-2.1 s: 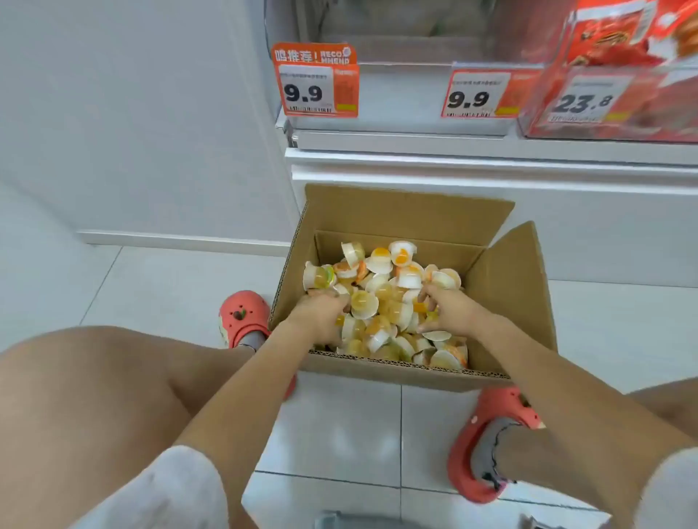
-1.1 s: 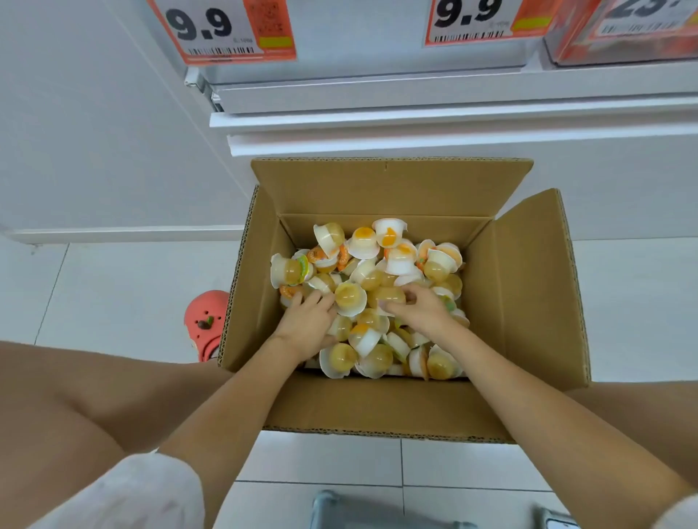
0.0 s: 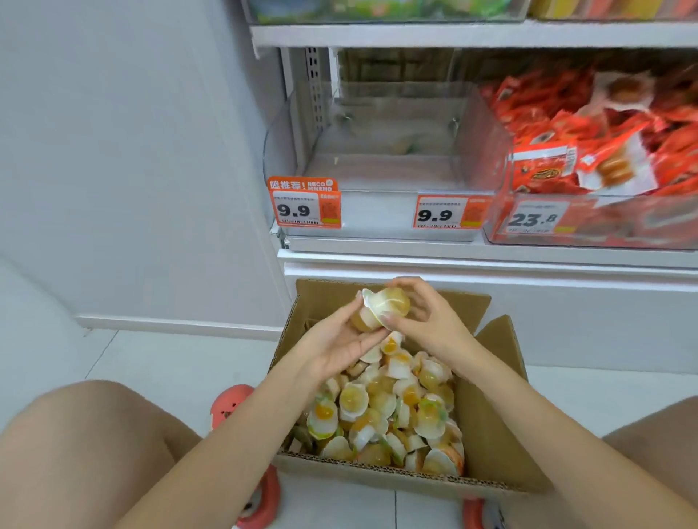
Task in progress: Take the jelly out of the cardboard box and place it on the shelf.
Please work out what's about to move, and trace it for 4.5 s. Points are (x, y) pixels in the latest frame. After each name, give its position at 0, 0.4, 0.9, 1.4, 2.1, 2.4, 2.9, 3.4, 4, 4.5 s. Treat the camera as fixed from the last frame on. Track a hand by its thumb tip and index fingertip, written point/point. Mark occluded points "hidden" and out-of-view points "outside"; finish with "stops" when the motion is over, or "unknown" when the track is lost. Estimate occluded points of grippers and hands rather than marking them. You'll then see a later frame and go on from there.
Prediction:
yellow jelly cup with green lid: (366, 314) (399, 228) (350, 131) hidden hidden hidden (316, 137) hidden hidden (321, 109)
yellow jelly cup with green lid: (392, 303) (424, 214) (363, 109) (317, 139) (318, 135) (325, 149) (372, 190) (325, 156) (313, 158) (316, 153)
left hand: (367, 297)/(384, 300) (420, 205)/(435, 215) (327, 194)/(322, 184) (325, 189)/(316, 197) (324, 186)/(321, 193) (316, 195)/(319, 176) (315, 194)/(316, 176) (322, 164)/(301, 107) (325, 154)/(293, 114) (332, 136)/(302, 113)
right hand: (381, 319)/(384, 287) (402, 251)/(402, 189) (342, 128)/(358, 113) (307, 157)/(318, 132) (307, 148)/(318, 121) (349, 133)/(354, 115) (364, 193)/(357, 155) (310, 128)/(313, 155) (324, 158)/(329, 148) (319, 113)/(315, 100)

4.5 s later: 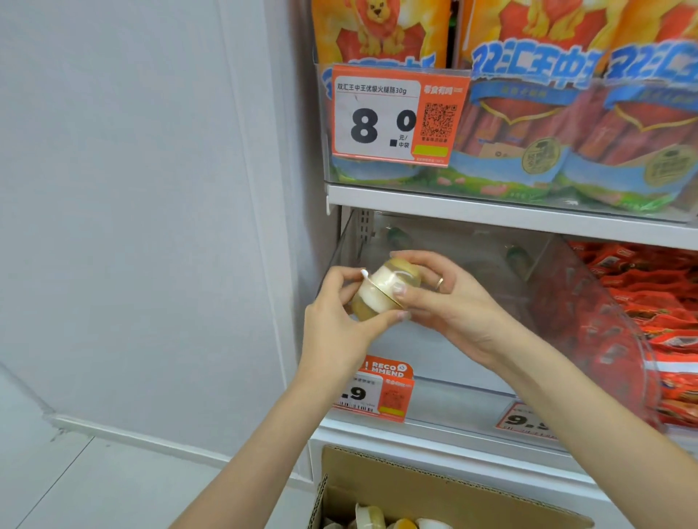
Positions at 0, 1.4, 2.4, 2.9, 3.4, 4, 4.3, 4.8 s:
yellow jelly cup with green lid: (397, 278) (370, 263) stops
yellow jelly cup with green lid: (372, 300) hidden hidden (369, 284) stops
left hand: (408, 313)/(371, 278) (333, 331)/(345, 306) (338, 327)/(348, 302) (347, 384)/(358, 353) outside outside outside (440, 494)/(473, 501)
right hand: (398, 290)/(388, 261) (355, 277)/(370, 254) (358, 278)/(380, 254) (459, 352)/(461, 331) outside outside outside outside/(523, 478)

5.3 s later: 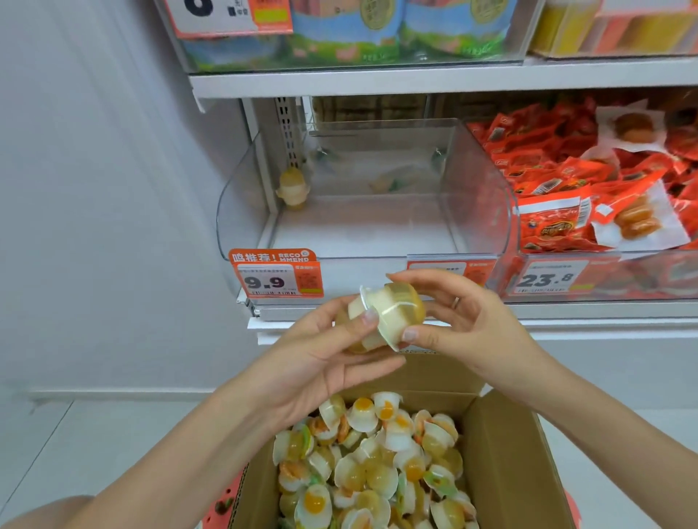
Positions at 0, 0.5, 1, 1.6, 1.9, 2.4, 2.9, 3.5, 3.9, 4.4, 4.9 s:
yellow jelly cup with green lid: (365, 322) (370, 338) (369, 315) hidden hidden hidden (290, 221) stops
yellow jelly cup with green lid: (399, 309) (403, 315) (389, 290) (289, 193) (289, 205) stops
yellow jelly cup with green lid: hidden hidden hidden hidden hidden hidden hidden hidden hidden (366, 361) (362, 309)
yellow jelly cup with green lid: hidden hidden hidden hidden hidden hidden (382, 436) (434, 438) (438, 432) (433, 379) (405, 317)
left hand: (380, 316)/(392, 303) (390, 326)/(408, 322) (370, 278)/(400, 289) (253, 265)/(244, 258) (251, 266)/(244, 258) (252, 264)/(245, 255) (238, 282)/(226, 268) (345, 450)/(372, 436) (363, 454)/(387, 435) (363, 341)/(379, 353) (355, 275)/(394, 295)
right hand: (404, 339)/(393, 281) (387, 361)/(378, 276) (367, 333)/(365, 249) (281, 210)/(291, 183) (278, 217)/(287, 200) (275, 217)/(293, 195) (373, 223)/(372, 211) (426, 439)/(444, 445) (424, 429)/(455, 441) (426, 364)/(420, 364) (403, 321)/(398, 283)

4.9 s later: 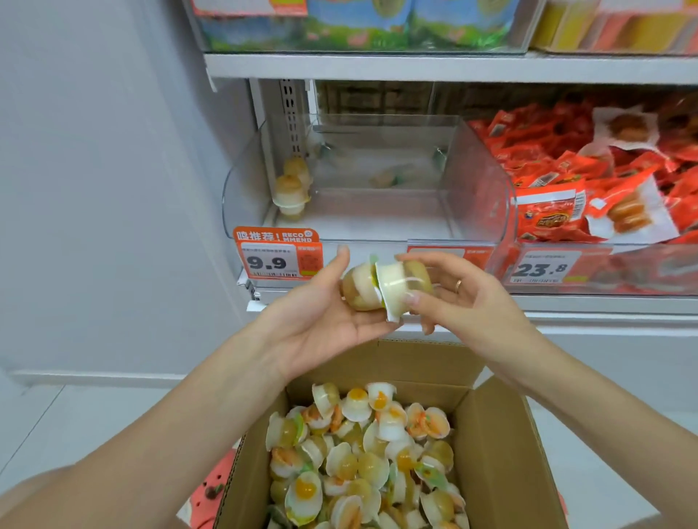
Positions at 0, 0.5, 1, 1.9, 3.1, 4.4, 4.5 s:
yellow jelly cup with green lid: (363, 287) (355, 271) (359, 293) hidden hidden hidden hidden
yellow jelly cup with green lid: (406, 286) (389, 259) (394, 274) (284, 210) stops
yellow jelly cup with green lid: hidden hidden hidden hidden hidden (361, 439) (370, 417)
yellow jelly cup with green lid: hidden hidden hidden hidden hidden (423, 438) (418, 408)
left hand: (357, 252)/(394, 275) (382, 266)/(399, 255) (380, 274)/(406, 283) (278, 256)/(266, 242) (329, 373)/(334, 354) (376, 444)/(362, 405) (387, 400)/(381, 405)
right hand: (403, 297)/(399, 260) (384, 277)/(386, 236) (370, 315)/(368, 250) (280, 233)/(285, 216) (419, 364)/(421, 351) (418, 418)/(417, 429) (414, 392)/(408, 395)

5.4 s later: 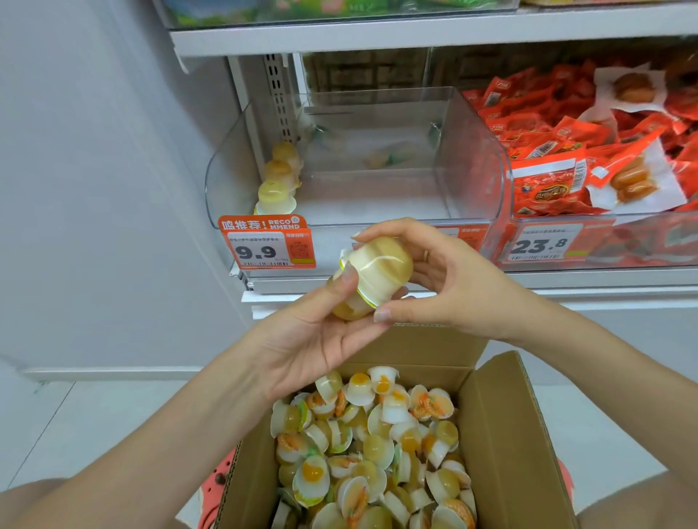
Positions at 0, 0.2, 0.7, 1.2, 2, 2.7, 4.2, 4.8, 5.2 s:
yellow jelly cup with green lid: (353, 297) (350, 297) (302, 176) hidden hidden hidden hidden hidden hidden
yellow jelly cup with green lid: (381, 267) (377, 269) (320, 150) (261, 218) (259, 212) stops
yellow jelly cup with green lid: hidden hidden hidden hidden hidden hidden (344, 299) (357, 303) (362, 309)
yellow jelly cup with green lid: hidden hidden hidden hidden hidden hidden (408, 295) (384, 282) (397, 284)
left hand: (366, 276)/(397, 277) (359, 273)/(396, 278) (261, 252)/(251, 250) (242, 246)/(223, 249) (251, 279)/(239, 271) (326, 435)/(327, 413) (339, 258)/(364, 286) (366, 261)/(395, 269) (379, 283)/(410, 286)
right hand: (375, 316)/(358, 244) (370, 318)/(353, 246) (300, 190)/(307, 146) (261, 239)/(251, 221) (348, 191)/(329, 181) (396, 425)/(408, 410) (436, 330)/(388, 261) (385, 316)/(362, 255) (383, 348)/(358, 256)

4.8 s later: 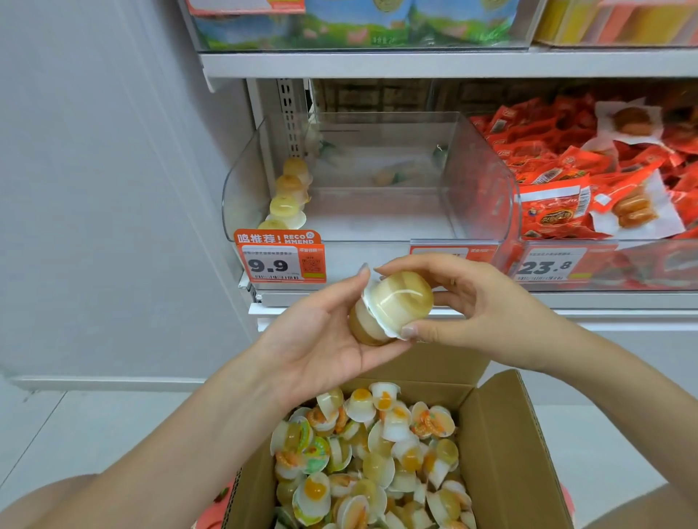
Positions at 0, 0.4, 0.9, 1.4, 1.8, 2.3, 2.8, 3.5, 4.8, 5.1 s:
yellow jelly cup with green lid: (372, 319) (381, 325) (359, 166) (345, 179) (338, 185) (331, 190) stops
yellow jelly cup with green lid: (401, 299) (416, 302) (388, 140) (331, 174) stops
yellow jelly cup with green lid: hidden hidden hidden hidden hidden hidden hidden hidden (370, 440) (375, 343)
yellow jelly cup with green lid: hidden hidden hidden hidden hidden hidden hidden (396, 526) (397, 408) (416, 344)
left hand: (384, 278)/(410, 287) (405, 302)/(427, 304) (321, 241)/(314, 251) (281, 265)/(274, 273) (283, 271)/(277, 263) (287, 281)/(278, 266) (304, 423)/(315, 416) (312, 485)/(335, 468) (367, 465)/(379, 413) (368, 322)/(379, 312)
right hand: (401, 332)/(380, 272) (402, 365)/(376, 273) (354, 176)/(370, 147) (315, 195)/(330, 164) (320, 193)/(337, 160) (343, 171)/(367, 147) (420, 392)/(413, 379) outside/(377, 511) (400, 434)/(378, 391) (403, 374)/(396, 318)

